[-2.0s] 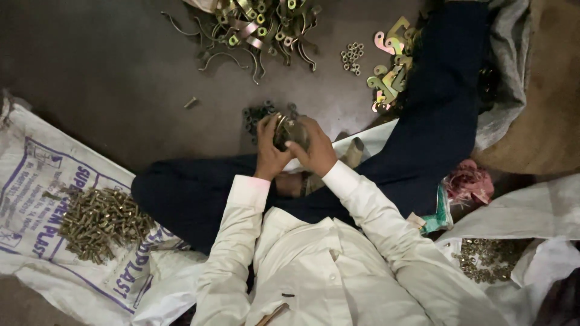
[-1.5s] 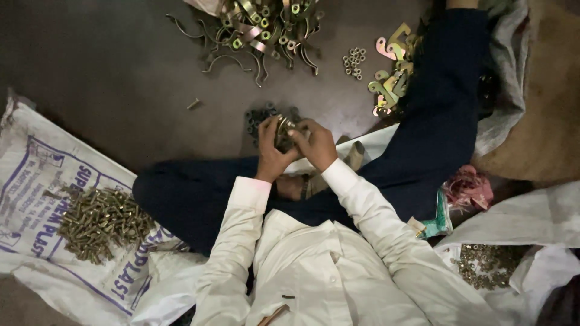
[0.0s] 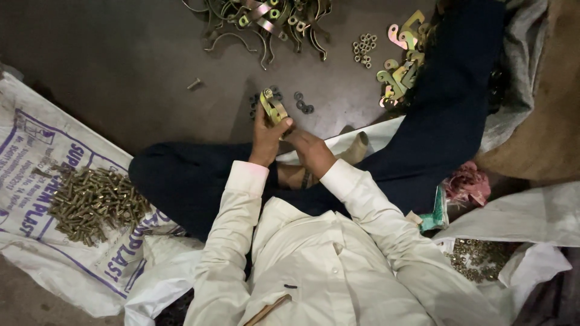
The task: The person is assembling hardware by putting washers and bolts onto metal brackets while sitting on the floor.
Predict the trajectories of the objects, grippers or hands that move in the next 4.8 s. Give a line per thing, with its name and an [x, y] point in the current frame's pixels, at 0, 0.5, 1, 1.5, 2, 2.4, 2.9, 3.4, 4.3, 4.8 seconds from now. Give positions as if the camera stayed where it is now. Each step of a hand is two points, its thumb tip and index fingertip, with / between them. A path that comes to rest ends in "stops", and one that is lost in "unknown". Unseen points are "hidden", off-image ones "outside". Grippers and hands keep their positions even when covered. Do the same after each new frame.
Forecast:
assembled brass-coloured ring clamp: [275, 110] [273, 111] [269, 111] [271, 109] [268, 105] [337, 102] hidden hidden hidden hidden
curved metal half-clamp strap: hidden hidden hidden hidden hidden hidden hidden [317, 44] [341, 130] [337, 135]
left hand: [290, 121]/[273, 94] [288, 124]/[266, 95] [284, 121]/[264, 98] [287, 120]/[266, 94] [281, 115]/[265, 95] [314, 142]/[316, 123] [313, 148]/[313, 126] [304, 128]/[302, 116] [130, 148]/[111, 142] [82, 197]/[52, 217]
right hand: [297, 146]/[287, 138] [281, 158]/[293, 160] [288, 149]/[293, 148] [288, 144]/[289, 134] [282, 135]/[288, 129] [339, 94]/[341, 88] [190, 298]/[140, 279] [322, 58]/[328, 56] [349, 146]/[347, 143] [347, 149]/[344, 147]

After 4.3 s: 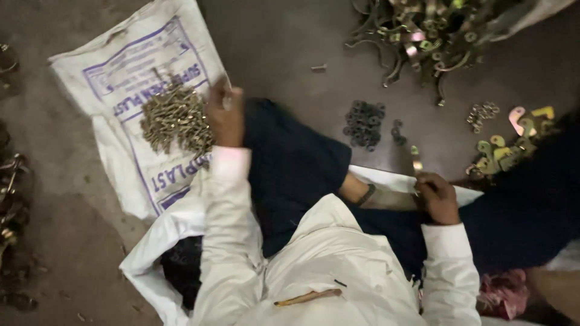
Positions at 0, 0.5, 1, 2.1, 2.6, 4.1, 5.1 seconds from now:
curved metal half-clamp strap: [417, 167] [408, 170] [408, 169] [405, 162] [406, 158] [403, 159] [406, 153]
handful of brass-coloured bolts: hidden hidden [178, 110] [172, 119] [155, 132] [306, 76] [314, 67]
left hand: [237, 90]/[225, 78] [167, 111]/[135, 115] [200, 111]/[167, 104] [184, 115]/[167, 111] [157, 125]/[153, 122] [294, 58]/[295, 45] [215, 108]/[184, 99]
right hand: [417, 185]/[416, 181] [411, 187]/[410, 184] [414, 185]/[410, 182] [408, 178]/[405, 175] [408, 174]/[406, 172] [405, 174]/[402, 170] [408, 169]/[405, 165]

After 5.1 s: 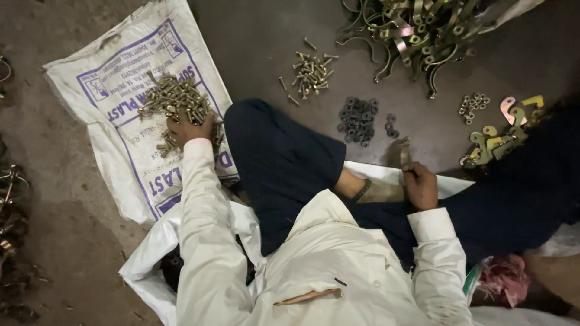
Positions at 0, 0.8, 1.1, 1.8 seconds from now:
left hand: [212, 115]/[181, 107] [164, 117]/[157, 119] [173, 118]/[163, 119] [176, 114]/[181, 113]

